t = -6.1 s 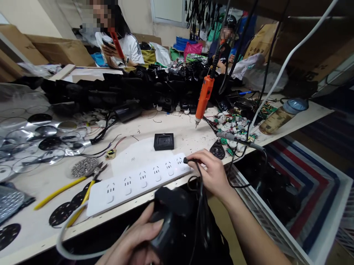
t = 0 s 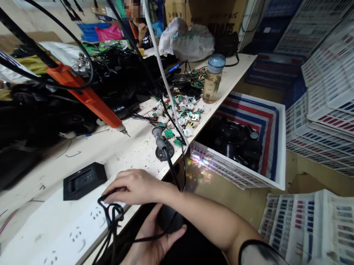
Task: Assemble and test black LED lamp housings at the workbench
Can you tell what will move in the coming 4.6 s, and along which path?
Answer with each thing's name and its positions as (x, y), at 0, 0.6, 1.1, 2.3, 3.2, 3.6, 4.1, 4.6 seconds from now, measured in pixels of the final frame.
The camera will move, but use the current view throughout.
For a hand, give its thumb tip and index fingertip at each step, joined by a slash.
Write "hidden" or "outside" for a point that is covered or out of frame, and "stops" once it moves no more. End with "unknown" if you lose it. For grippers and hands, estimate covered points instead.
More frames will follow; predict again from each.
black lamp housing with cord: (171, 216) (165, 235) outside (12, 235) (11, 231) (6, 236) (3, 235) (2, 239)
orange electric screwdriver: (86, 96) (86, 96) (86, 96) (86, 96) (36, 120) hidden hidden hidden
left hand: (171, 210)/(169, 198) (160, 210)/(170, 225) outside outside (25, 237)/(2, 219) (20, 245)/(1, 221) (20, 243)/(5, 217) (17, 248)/(6, 218)
right hand: (103, 203)/(103, 197) (108, 196)/(103, 197) (112, 200)/(110, 200) (26, 194)/(13, 206) (10, 145)/(41, 116) unknown

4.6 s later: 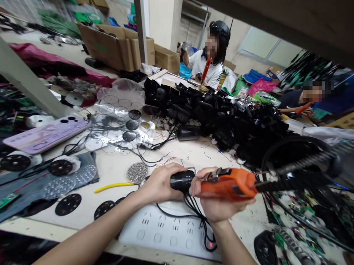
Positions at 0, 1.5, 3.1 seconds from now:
black lamp housing with cord: (182, 181) (172, 186) (165, 182)
orange electric screwdriver: (227, 185) (194, 150) (192, 190)
left hand: (182, 196)/(189, 173) (173, 198)/(170, 174) (169, 190)/(171, 177)
right hand: (257, 205)/(200, 179) (216, 150)/(169, 146) (211, 202)/(169, 185)

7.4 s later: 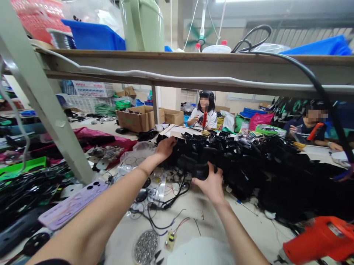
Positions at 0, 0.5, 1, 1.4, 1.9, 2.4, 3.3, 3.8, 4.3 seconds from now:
black lamp housing with cord: (200, 172) (207, 206) (217, 261) (220, 261) outside outside outside outside outside
orange electric screwdriver: (318, 241) (318, 241) (318, 241) (318, 241) (305, 228) (309, 250) outside outside outside
left hand: (180, 144)/(179, 141) (174, 148)/(171, 149) outside/(170, 249) outside/(216, 231) (201, 250)/(198, 247) outside/(213, 250) outside/(225, 264) outside outside
right hand: (195, 179)/(208, 162) (213, 216)/(212, 180) outside/(218, 227) outside (284, 221)/(315, 211) unknown

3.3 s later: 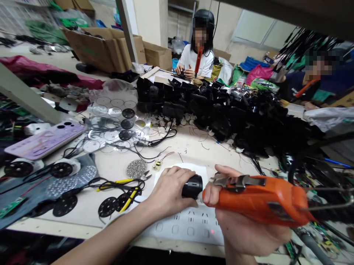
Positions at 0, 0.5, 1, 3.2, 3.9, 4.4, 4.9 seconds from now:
black lamp housing with cord: (191, 187) (191, 186) (191, 188) (175, 188) (173, 187) (181, 186) (194, 192)
orange electric screwdriver: (257, 199) (236, 207) (243, 168) (210, 166) (188, 193) (228, 179) (228, 179)
left hand: (194, 198)/(197, 176) (192, 195)/(192, 178) (196, 205)/(193, 179) (180, 206)/(178, 176) (182, 203)/(179, 178) (180, 207)/(178, 171) (112, 185)/(116, 186)
right hand: (293, 216)/(226, 169) (237, 204)/(200, 192) (280, 183)/(219, 157) (233, 177)/(190, 158) (178, 188)/(172, 186) unknown

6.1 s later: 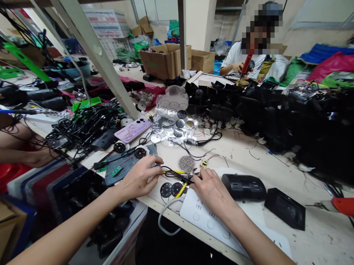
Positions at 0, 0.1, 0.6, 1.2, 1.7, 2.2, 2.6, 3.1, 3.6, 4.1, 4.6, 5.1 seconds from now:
black lamp housing with cord: (244, 188) (244, 188) (244, 188) (244, 188) (244, 188) (244, 188) (244, 188) (244, 188) (244, 188) (244, 188) (244, 188) (254, 194)
left hand: (157, 173)/(163, 174) (165, 175)/(171, 164) (178, 174)/(176, 177) (184, 178)/(180, 184) (187, 179)/(188, 184) unknown
right hand: (193, 184)/(195, 183) (194, 183)/(195, 185) (198, 185)/(198, 186) (195, 177)/(193, 180) (200, 167)/(194, 175) (198, 181)/(197, 186) (202, 181)/(199, 188) (196, 185)/(196, 190) (200, 177)/(198, 184) (198, 178)/(196, 185) (222, 161)/(220, 161) (249, 208)/(254, 178)

